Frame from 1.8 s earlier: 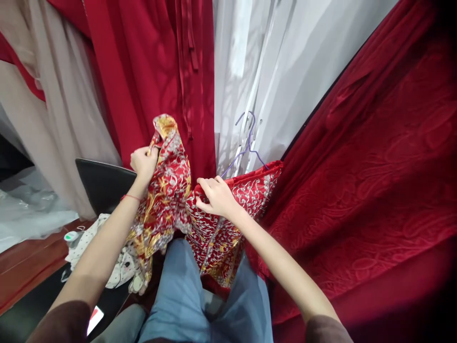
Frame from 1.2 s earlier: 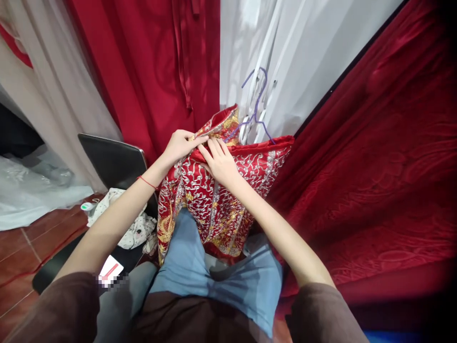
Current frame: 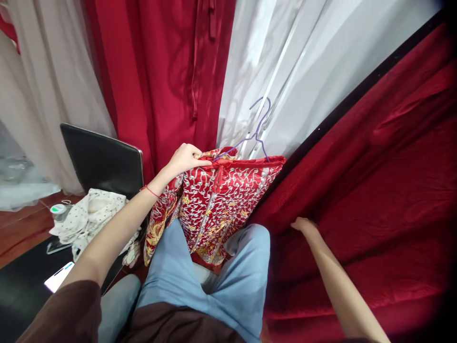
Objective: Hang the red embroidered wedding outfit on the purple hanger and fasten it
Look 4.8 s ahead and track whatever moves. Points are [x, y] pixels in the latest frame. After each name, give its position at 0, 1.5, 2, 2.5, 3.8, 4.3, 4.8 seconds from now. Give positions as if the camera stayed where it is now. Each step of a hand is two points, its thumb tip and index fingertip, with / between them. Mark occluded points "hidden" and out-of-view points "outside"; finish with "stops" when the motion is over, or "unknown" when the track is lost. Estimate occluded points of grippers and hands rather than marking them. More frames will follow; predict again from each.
red and gold embroidered jacket: [163, 205] [166, 195] [171, 189] [176, 184] [179, 187] [168, 179] [169, 169]
red embroidered skirt: [220, 205] [229, 208] [230, 210] [227, 211] [228, 216] [229, 219] [238, 227]
left hand: [212, 163]/[190, 159] [222, 140]/[205, 138] [207, 139]/[189, 130] [203, 135]/[198, 129] [198, 134]/[194, 135] [171, 148]/[173, 144] [183, 136]/[178, 135]

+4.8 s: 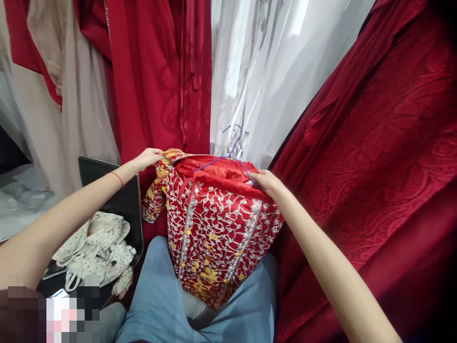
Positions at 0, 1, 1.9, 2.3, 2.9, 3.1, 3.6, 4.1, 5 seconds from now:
red and gold embroidered jacket: [159, 186] [167, 194] [192, 191] [193, 188] [193, 190] [193, 193] [191, 190] [184, 185] [199, 191]
left hand: [172, 159]/[169, 158] [159, 172]/[159, 171] [193, 216]/[187, 226] [168, 223]/[161, 226] [179, 229]/[175, 227] [186, 235]/[183, 233] [179, 226]/[174, 226] [155, 211]/[146, 212] [190, 232]/[178, 240]
right hand: [241, 170]/[245, 174] [289, 204]/[282, 198] [291, 229]/[292, 225] [299, 262]/[305, 261] [303, 283]/[307, 274] [285, 273]/[300, 276] [298, 279]/[295, 277] [332, 304]/[329, 301] unknown

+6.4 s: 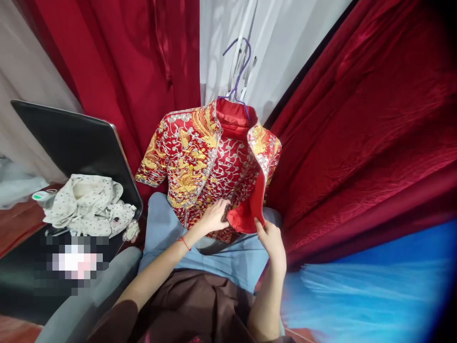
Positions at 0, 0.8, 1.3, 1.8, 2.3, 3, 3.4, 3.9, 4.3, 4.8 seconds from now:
red and gold embroidered jacket: [204, 157] [215, 158] [216, 157] [212, 156] [214, 157] [212, 158] [213, 157] stops
left hand: [228, 219]/[230, 204] [214, 228]/[214, 225] [179, 189]/[184, 193] [202, 207]/[201, 199] [203, 206]/[201, 204] [204, 211]/[202, 208] [204, 212]/[203, 211] [205, 213]/[204, 212] [204, 212]/[202, 214] [206, 212]/[204, 218]
right hand: [256, 218]/[256, 229] [223, 211]/[225, 221] [210, 191]/[211, 192] [212, 176]/[211, 188] [213, 180]/[212, 182] [214, 205]/[215, 209] [205, 217]/[207, 217] stops

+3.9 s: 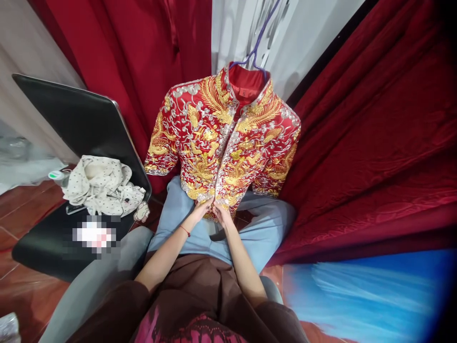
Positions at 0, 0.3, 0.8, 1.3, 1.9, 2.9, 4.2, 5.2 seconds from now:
right hand: [213, 203]/[216, 202] [214, 202]/[216, 202] [214, 202]/[215, 203] [215, 202]/[216, 202] [213, 201]/[214, 205] [206, 201]/[207, 206] [219, 163]/[215, 169] [223, 130]/[221, 141]

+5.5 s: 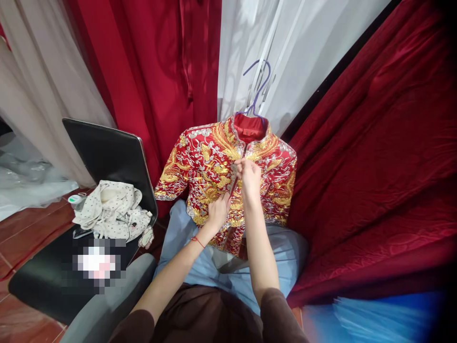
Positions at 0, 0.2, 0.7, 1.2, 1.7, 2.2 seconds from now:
left hand: [230, 199]/[229, 197] [231, 200]/[229, 198] [228, 166]/[228, 163] [234, 124]/[231, 123] [203, 132]/[199, 127] [201, 124]/[197, 133]
right hand: [240, 154]/[238, 164] [243, 148]/[242, 159] [244, 149]/[248, 153] [270, 129]/[270, 132] [277, 156]/[283, 150] [286, 152]/[286, 162]

